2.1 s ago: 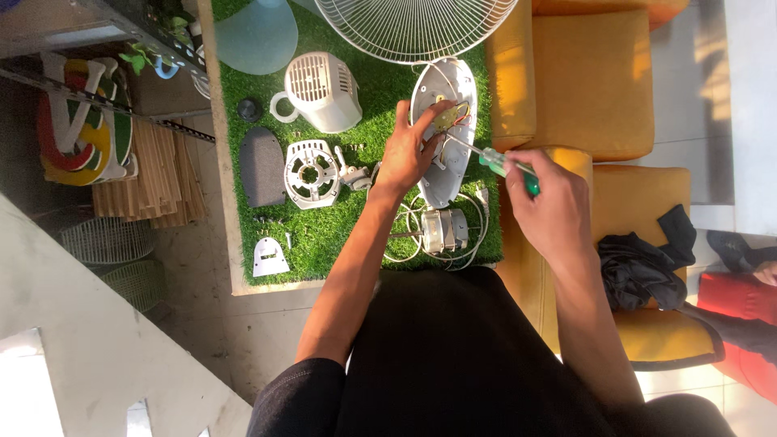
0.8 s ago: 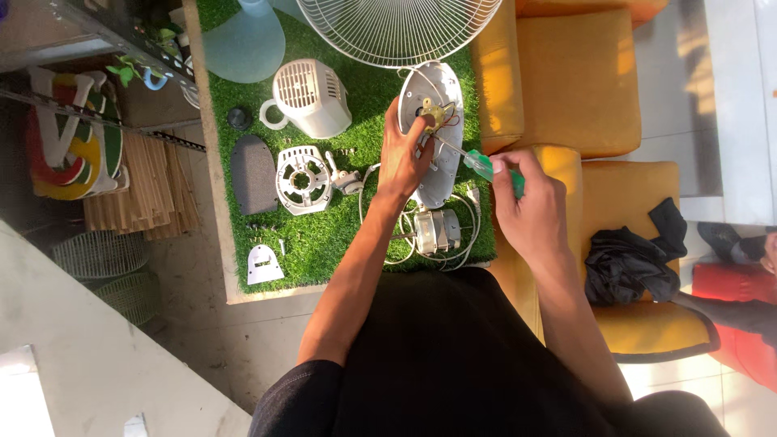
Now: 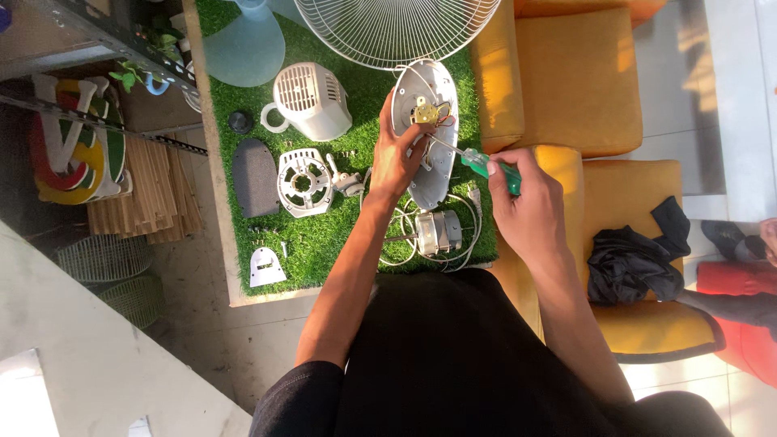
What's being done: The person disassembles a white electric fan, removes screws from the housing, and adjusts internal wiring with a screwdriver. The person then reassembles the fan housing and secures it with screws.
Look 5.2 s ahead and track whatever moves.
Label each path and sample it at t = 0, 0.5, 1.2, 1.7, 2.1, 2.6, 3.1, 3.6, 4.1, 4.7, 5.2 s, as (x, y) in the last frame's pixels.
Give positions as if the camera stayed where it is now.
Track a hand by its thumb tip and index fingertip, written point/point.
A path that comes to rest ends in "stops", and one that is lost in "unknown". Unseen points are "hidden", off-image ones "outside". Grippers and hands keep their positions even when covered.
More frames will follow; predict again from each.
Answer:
green-handled screwdriver: (477, 161) (473, 161) (473, 163) (476, 165) (479, 164) (488, 150) (465, 143) (465, 140) stops
white oval fan housing with wiring: (427, 130) (426, 130) (427, 130) (423, 127) (423, 128) (424, 130) (422, 126) (425, 121) (428, 119) (426, 116) (419, 114)
small metal screw: hidden hidden hidden hidden hidden hidden hidden hidden (423, 126) (303, 241) (292, 265)
left hand: (426, 140)/(431, 129) (426, 141)/(429, 129) (426, 142)/(431, 127) (422, 137)/(427, 123) (422, 138)/(423, 127) (425, 140)/(423, 135) (423, 133)/(410, 132) (426, 135)/(416, 135) (427, 131)/(416, 125) (321, 230)/(316, 238) (300, 262)/(292, 255)
right hand: (486, 168)/(493, 161) (481, 177)/(487, 162) (480, 176)/(486, 161) (478, 182)/(490, 163) (485, 184)/(493, 167) (466, 133)/(473, 128) (443, 146)/(449, 151) (446, 142)/(451, 150) (445, 142)/(451, 150) (448, 137)/(454, 146) (438, 136)/(449, 140)

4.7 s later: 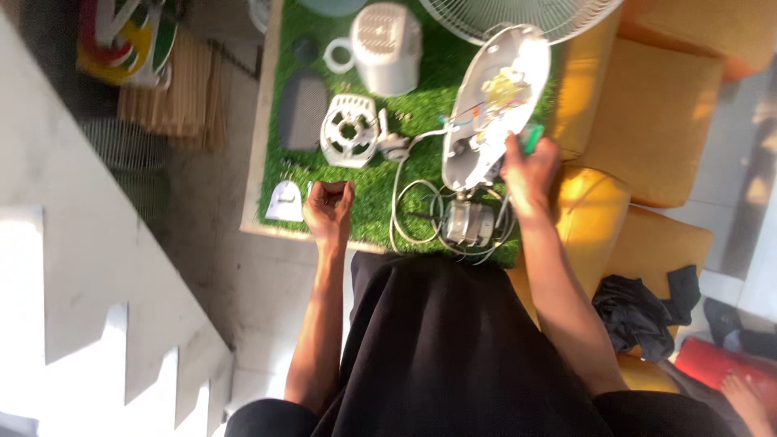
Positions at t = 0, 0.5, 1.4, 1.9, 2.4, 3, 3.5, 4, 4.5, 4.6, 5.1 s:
green-handled screwdriver: (529, 141) (524, 140) (519, 156) (516, 160) (514, 165) (524, 195) (508, 198) (510, 198) (508, 190) (505, 188) (512, 178)
white oval fan housing with wiring: (495, 107) (490, 102) (491, 118) (488, 125) (478, 129) stops
small metal screw: (333, 187) (309, 208) (317, 186) (322, 189) stops
left hand: (352, 183)/(345, 189) (316, 208)/(310, 199) (329, 191)/(323, 175) (451, 132)/(459, 105) (477, 137)/(491, 105) (476, 136)/(487, 115) stops
right hand: (509, 135)/(511, 146) (500, 131)/(509, 139) (497, 145)/(504, 151) (494, 151)/(498, 161) (496, 158)/(495, 162) (523, 203)/(536, 177) (502, 207)/(513, 179) (503, 207)/(514, 181) (497, 197)/(509, 170) (495, 199)/(505, 168) (516, 186)/(516, 178)

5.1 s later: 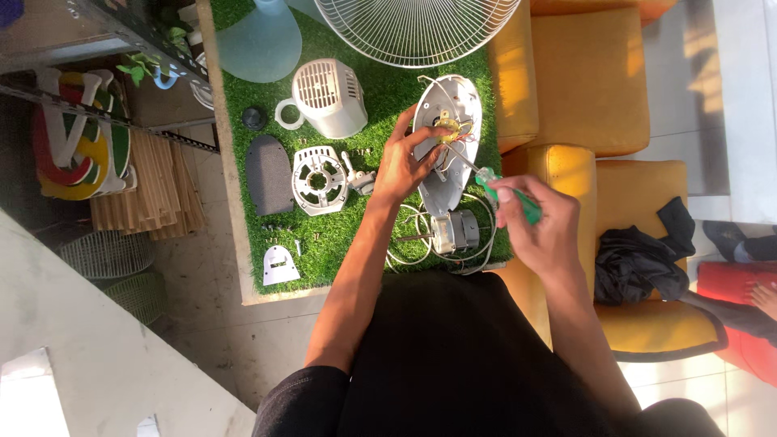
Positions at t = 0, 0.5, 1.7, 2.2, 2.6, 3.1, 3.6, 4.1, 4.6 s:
right hand: (497, 190)/(495, 181) (480, 196)/(490, 182) (502, 198)/(515, 181) (496, 192)/(509, 178) (495, 190)/(511, 179) (504, 185)/(516, 177) (498, 194)/(516, 178) (502, 189)/(512, 178) (495, 193)/(510, 177)

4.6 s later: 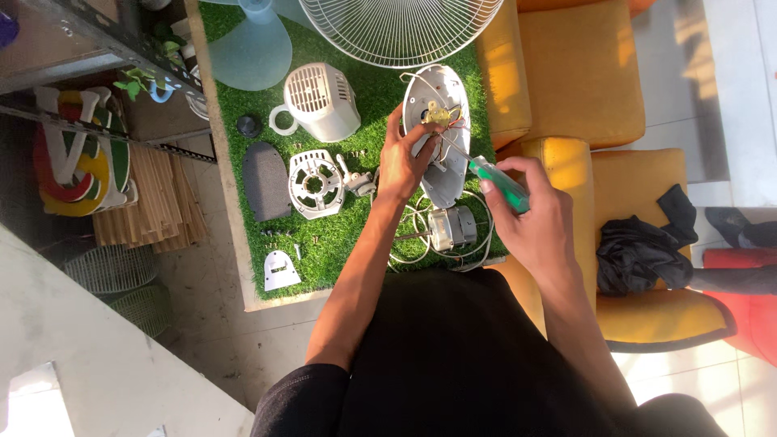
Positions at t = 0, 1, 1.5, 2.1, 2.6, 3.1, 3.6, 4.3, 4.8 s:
green-handled screwdriver: (487, 174) (489, 174) (487, 174) (532, 182) (481, 147) (482, 145) (484, 140) (484, 147) (482, 147)
white oval fan housing with wiring: (437, 134) (436, 134) (435, 133) (434, 134) (433, 136) (438, 131) (437, 120) stops
small metal screw: hidden hidden hidden hidden hidden (423, 138) (306, 255) (304, 254) (310, 243)
left hand: (438, 143)/(437, 128) (436, 140)/(437, 127) (435, 140)/(435, 128) (436, 141)/(433, 130) (437, 142)/(430, 132) (425, 147)/(416, 141) (310, 251)/(307, 257) (310, 258)/(301, 251) (314, 248)/(308, 241)
right hand: (489, 185)/(503, 168) (493, 181)/(509, 168) (489, 186)/(505, 167) (544, 158)/(543, 159) (460, 145)/(469, 147) (462, 146)/(469, 150) (461, 140)/(467, 143) (459, 143)/(470, 145) (456, 145)/(468, 145)

